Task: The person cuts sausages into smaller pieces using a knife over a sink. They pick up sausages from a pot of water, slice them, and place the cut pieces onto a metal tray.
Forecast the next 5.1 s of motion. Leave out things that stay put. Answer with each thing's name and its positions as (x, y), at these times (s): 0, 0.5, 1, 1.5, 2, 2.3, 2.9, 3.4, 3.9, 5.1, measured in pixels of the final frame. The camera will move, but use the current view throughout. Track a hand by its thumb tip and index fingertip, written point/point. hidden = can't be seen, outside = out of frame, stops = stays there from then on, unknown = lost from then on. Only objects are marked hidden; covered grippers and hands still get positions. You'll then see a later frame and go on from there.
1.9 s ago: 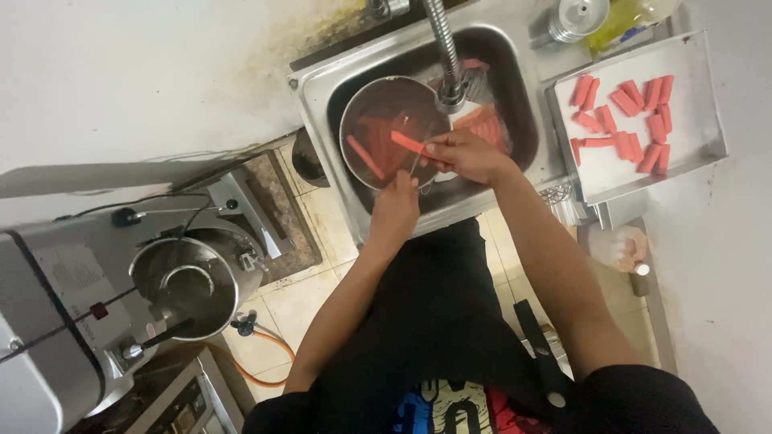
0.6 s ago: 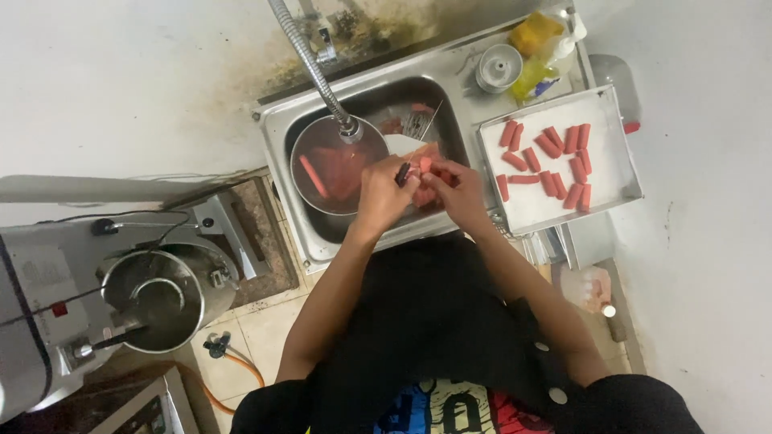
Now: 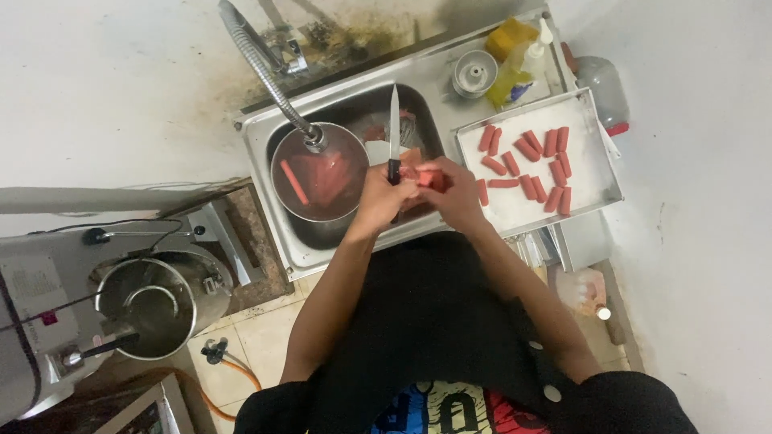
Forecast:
black-handled knife: (394, 145) (417, 159) (493, 190) (504, 208) (505, 218) (504, 218) (378, 189) (274, 246) (294, 208) (318, 196)
red sausage: (425, 178) (497, 167) (502, 206) (492, 194) (487, 198) (488, 197) (524, 189) stops
red sausage: (293, 182) (293, 182) (293, 182) (293, 182) (293, 182) (293, 182) (293, 182) (293, 182) (310, 181) (303, 188)
left hand: (418, 186)/(413, 186) (435, 181)/(437, 187) (484, 203)/(483, 190) (481, 206)/(485, 200) (476, 218)/(481, 208) (476, 219)/(483, 207) (386, 210)/(383, 216) (284, 250)/(279, 243) (295, 224)/(293, 219) (316, 215)/(313, 219)
right hand: (410, 192)/(417, 170) (496, 166)/(512, 151) (502, 164)/(481, 156) (501, 174)/(480, 183) (495, 187)/(481, 197) (498, 182)/(481, 183) (510, 187)/(512, 180) (312, 194)/(315, 187) (319, 180)/(316, 182) (314, 184)/(315, 194)

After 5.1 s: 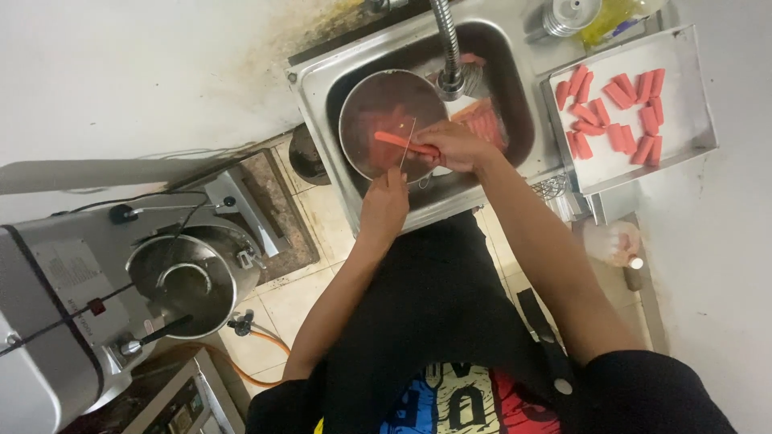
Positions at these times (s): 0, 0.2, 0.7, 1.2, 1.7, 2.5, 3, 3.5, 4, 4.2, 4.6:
black-handled knife: (404, 154) (403, 154) (401, 157) (406, 156) (414, 145) (416, 128) (435, 131) (430, 130) (463, 135) (488, 134) (553, 154)
red sausage: (405, 143) (403, 146) (397, 153) (404, 157) (416, 167) (432, 149) (464, 142) (469, 150) (514, 147) (591, 121) (623, 155)
thin pink plastic sausage casing: hidden hidden hidden hidden hidden hidden hidden hidden (485, 168) (518, 155) (569, 161)
left hand: (404, 175)/(397, 180) (401, 178)/(394, 182) (399, 179)/(393, 185) (405, 181)/(398, 185) (406, 169)/(401, 157) (437, 149)/(432, 159) (457, 143)/(455, 164) (454, 152)/(453, 155) (484, 154)/(485, 160) (506, 157)/(504, 160) (583, 170)/(579, 138)
right hand: (409, 139)/(412, 151) (407, 140)/(412, 150) (401, 150)/(412, 159) (408, 153)/(409, 161) (418, 161)/(415, 174) (433, 154)/(426, 139) (452, 147)/(455, 137) (466, 152)/(460, 143) (512, 134)/(510, 130) (589, 112)/(588, 102) (615, 130)/(599, 117)

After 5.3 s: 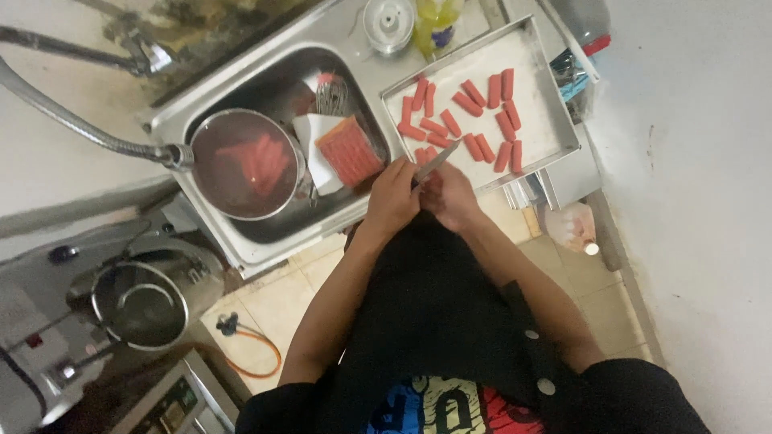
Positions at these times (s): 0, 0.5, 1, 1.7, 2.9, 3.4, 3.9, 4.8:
black-handled knife: (432, 165) (422, 168) (422, 148) (417, 153) (246, 199) (257, 172) (254, 176) (212, 224)
red sausage: (431, 182) (428, 171) (462, 152) (458, 152) hidden hidden hidden hidden
thin pink plastic sausage casing: hidden hidden (432, 165) (434, 155) (272, 200) (280, 202) (273, 192) (295, 88)
left hand: (422, 184)/(417, 178) (431, 182)/(422, 185) (447, 168)/(425, 169) (433, 159)/(432, 162) (245, 199)/(249, 187) (263, 198)/(260, 187) (258, 181)/(264, 173) (206, 216)/(219, 223)
right hand: (426, 156)/(423, 174) (437, 140)/(428, 158) (476, 121)/(444, 126) (466, 141)/(466, 130) (287, 197)/(281, 188) (283, 200)/(282, 193) (265, 194)/(266, 194) (287, 88)/(303, 91)

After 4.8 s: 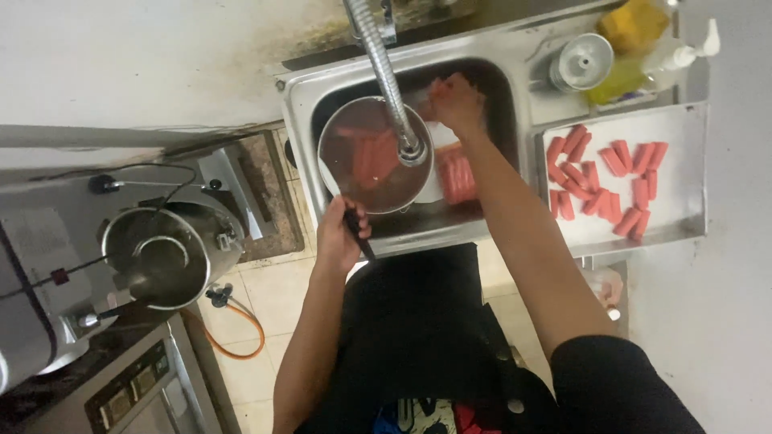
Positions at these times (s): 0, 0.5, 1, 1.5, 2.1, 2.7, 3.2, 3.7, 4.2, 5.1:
black-handled knife: (344, 207) (337, 243) (329, 250) (357, 150) (389, 166) (392, 170) (392, 173) (387, 172) (384, 165) (380, 167)
red sausage: hidden hidden hidden (390, 141) (410, 169) (404, 173) (402, 173) (397, 170) (394, 165) (394, 162)
left hand: (340, 197)/(350, 207) (348, 243)/(340, 213) (331, 230)/(336, 213) (363, 167)/(360, 165) (379, 195)/(377, 187) (381, 202)/(377, 183) (382, 205)/(380, 185) (381, 199)/(376, 178) (375, 196)/(372, 177) (374, 197)/(372, 175)
right hand: (435, 87)/(443, 93) (421, 95)/(429, 82) (349, 153)/(348, 144) (375, 135)/(384, 142) (404, 161)/(399, 157) (400, 166)/(395, 174) (402, 168)/(394, 171) (392, 161)/(386, 170) (397, 160)/(393, 170) (393, 158)/(388, 159)

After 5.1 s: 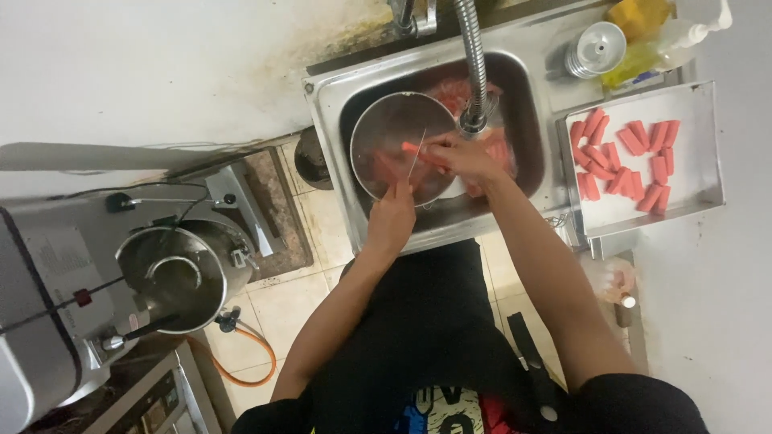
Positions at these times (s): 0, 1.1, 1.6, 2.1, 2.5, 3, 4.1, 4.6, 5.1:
black-handled knife: (415, 162) (410, 151) (415, 147) (423, 151) (407, 146) (419, 158) (543, 142) (511, 127) (557, 156)
red sausage: (427, 156) (420, 155) (423, 152) (437, 174) (445, 177) (495, 155) (544, 158) (555, 167) (589, 168)
left hand: (410, 191)/(406, 170) (402, 184)/(400, 163) (402, 178)/(404, 167) (423, 175)/(420, 149) (430, 174)/(426, 167) (445, 182)/(435, 173) (544, 153)/(537, 173) (538, 159)/(538, 159) (582, 165)/(570, 172)
right hand: (428, 151)/(421, 154) (417, 147)/(413, 153) (420, 145)/(414, 151) (431, 165)/(423, 170) (446, 168)/(435, 167) (521, 135)/(498, 138) (538, 165)/(525, 148) (568, 144)/(546, 130) (601, 140)/(581, 137)

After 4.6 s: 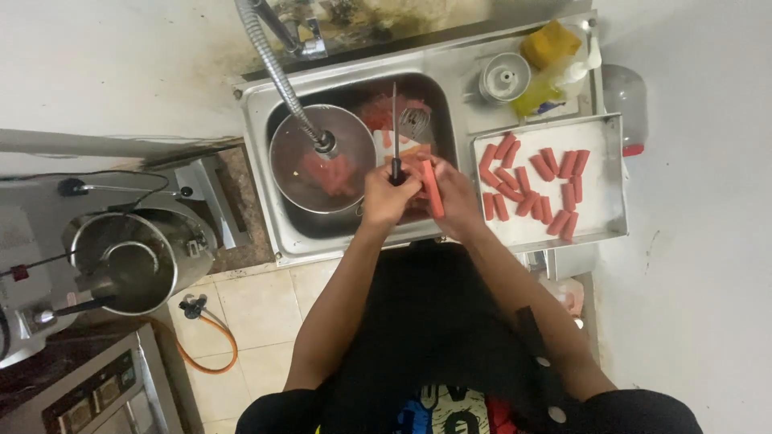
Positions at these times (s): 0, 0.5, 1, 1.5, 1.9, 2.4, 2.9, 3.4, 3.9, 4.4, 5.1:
black-handled knife: (396, 147) (445, 177) (464, 170) (334, 169) (333, 177) (459, 202) (458, 198) (453, 198) (452, 192) (450, 196) (440, 215)
red sausage: (432, 188) (475, 190) (488, 201) (513, 180) (476, 187) (469, 188) (468, 185) (468, 180) (465, 176) (464, 176) (458, 183)
left hand: (422, 179)/(420, 179) (466, 188)/(459, 193) (485, 186)/(480, 189) (362, 186)/(357, 194) (356, 186)/(336, 176) (446, 230)/(450, 205) (446, 231)/(454, 203) (444, 229)/(452, 200) (437, 224)/(446, 195) (438, 223)/(449, 196) (442, 223)/(434, 219)
right hand: (435, 168)/(423, 153) (486, 165)/(470, 161) (499, 172)/(489, 172) (534, 161)/(513, 158) (489, 175)/(476, 162) (479, 183)/(476, 162) (479, 181)/(473, 160) (480, 175)/(473, 154) (479, 172)/(473, 151) (480, 172)/(473, 152) (473, 178)/(466, 161)

